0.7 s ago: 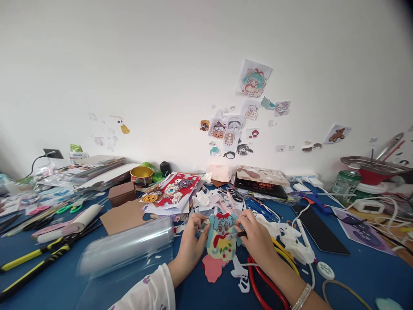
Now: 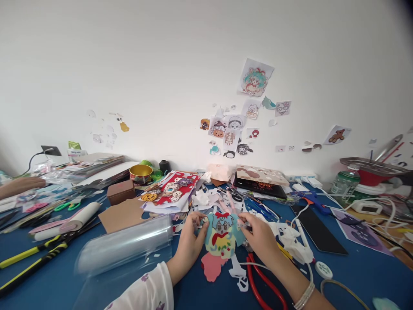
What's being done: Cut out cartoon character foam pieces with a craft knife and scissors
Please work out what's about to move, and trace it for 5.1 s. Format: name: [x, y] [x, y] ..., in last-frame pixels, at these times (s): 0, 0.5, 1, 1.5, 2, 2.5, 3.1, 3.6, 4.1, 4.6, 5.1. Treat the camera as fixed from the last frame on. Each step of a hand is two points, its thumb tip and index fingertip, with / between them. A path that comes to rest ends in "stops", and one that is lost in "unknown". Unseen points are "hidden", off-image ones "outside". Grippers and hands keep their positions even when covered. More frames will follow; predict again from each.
blue and yellow foam cartoon girl: [223, 234] [226, 226] [228, 226] [229, 226] [227, 230] [221, 219] [224, 215] [222, 221] [226, 226] [227, 225] [257, 191]
black and gray pen-shaped craft tool: [246, 226] [252, 219] [256, 218] [257, 218] [268, 227] [256, 218] [252, 220] [252, 222] [251, 220] [252, 220] [278, 211]
left hand: [206, 220]/[204, 213] [207, 218]/[206, 213] [205, 217]/[205, 213] [206, 219]/[206, 214] [205, 215]/[211, 216] [209, 219]/[210, 214] [202, 213]/[211, 216] [206, 217]/[210, 215] [210, 220]/[214, 220] [211, 222]/[213, 220] [207, 219]/[208, 227]
right hand: [241, 221]/[237, 218] [244, 214]/[243, 219] [247, 213]/[246, 218] [248, 212]/[246, 216] [253, 214]/[245, 216] [249, 212]/[242, 209] [244, 216]/[243, 213] [244, 218]/[237, 215] [243, 217]/[237, 215] [244, 217]/[238, 211] [270, 203]/[267, 200]

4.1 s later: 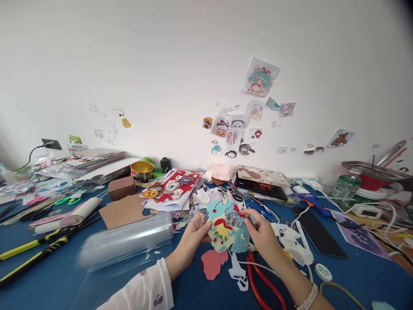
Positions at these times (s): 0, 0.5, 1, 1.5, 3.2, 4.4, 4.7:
blue and yellow foam cartoon girl: [228, 225] [228, 224] [260, 191] [254, 209] [257, 208] [258, 212] [258, 212]
black and gray pen-shaped craft tool: [253, 220] [254, 220] [280, 212] [262, 217] [257, 216] [243, 234] [236, 238]
left hand: [212, 218]/[215, 219] [212, 220]/[214, 219] [209, 217]/[209, 225] [219, 226]/[215, 234] unknown
right hand: [245, 217]/[239, 215] [245, 217]/[240, 211] [272, 204]/[269, 200] [257, 216]/[257, 219] [262, 216]/[259, 220] [233, 235]/[237, 244] [233, 238]/[230, 237]

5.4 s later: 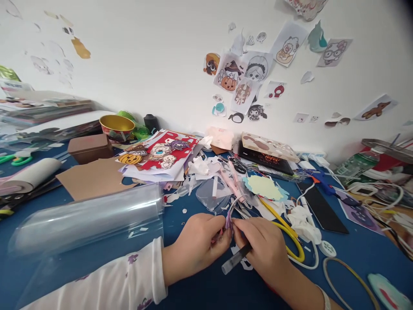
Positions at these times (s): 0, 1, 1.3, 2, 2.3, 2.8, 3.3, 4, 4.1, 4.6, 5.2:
black and gray pen-shaped craft tool: [237, 257] [230, 256] [228, 252] [239, 258] [243, 264] [243, 265] [237, 260] [232, 246] [229, 246] [229, 247] [228, 255]
left hand: [229, 229]/[221, 242] [228, 227]/[220, 239] [226, 226]/[220, 239] [230, 230]/[222, 242] [230, 231]/[225, 245] [230, 230]/[224, 244] [230, 227]/[226, 241] [225, 237]/[223, 240] [221, 241]/[223, 240] [228, 226]/[222, 241] [226, 233]/[220, 242]
right hand: [238, 225]/[232, 225] [236, 226]/[229, 227] [234, 226]/[229, 226] [237, 226]/[233, 235] [237, 230]/[232, 233] [238, 229]/[232, 231] [238, 227]/[233, 232] [235, 223]/[228, 220] [236, 223]/[228, 222] [234, 224]/[228, 227] [236, 228]/[232, 238]

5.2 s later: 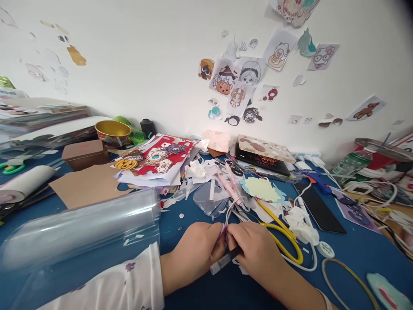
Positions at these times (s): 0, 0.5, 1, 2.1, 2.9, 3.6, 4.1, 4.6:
left hand: [223, 237]/[218, 247] [223, 232]/[219, 247] [225, 234]/[220, 248] [220, 226]/[215, 237] [221, 230]/[214, 240] [221, 230]/[214, 242] [222, 230]/[215, 243] [223, 232]/[215, 246]
right hand: [233, 232]/[230, 242] [235, 233]/[230, 242] [232, 236]/[231, 249] [310, 199]/[317, 199] [311, 198]/[317, 198] [323, 204]/[325, 204] [310, 199]/[317, 200] [313, 198]/[318, 195]

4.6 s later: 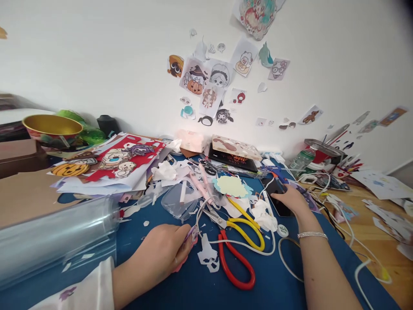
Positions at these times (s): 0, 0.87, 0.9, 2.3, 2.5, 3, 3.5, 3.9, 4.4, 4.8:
right hand: [275, 192]/[279, 189] [272, 191]/[278, 190] [272, 191]/[277, 190] [278, 193]/[285, 191] [278, 193]/[285, 191] [282, 196]/[285, 195] stops

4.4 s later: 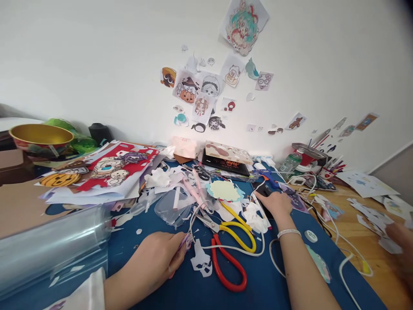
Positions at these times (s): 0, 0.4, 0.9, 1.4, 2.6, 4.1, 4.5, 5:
small purple foam character with round eyes: [188, 240] [188, 240] [187, 241] [188, 241] [182, 238] [181, 237] stops
black and gray pen-shaped craft tool: hidden hidden hidden hidden [191, 243] [191, 250] [190, 253] [190, 249]
left hand: [185, 242]/[178, 257] [185, 243]/[179, 257] [185, 242]/[178, 258] [185, 242]/[178, 257] [188, 233]/[178, 251] [187, 236]/[181, 252] [184, 231]/[183, 243] [187, 239]/[181, 251]

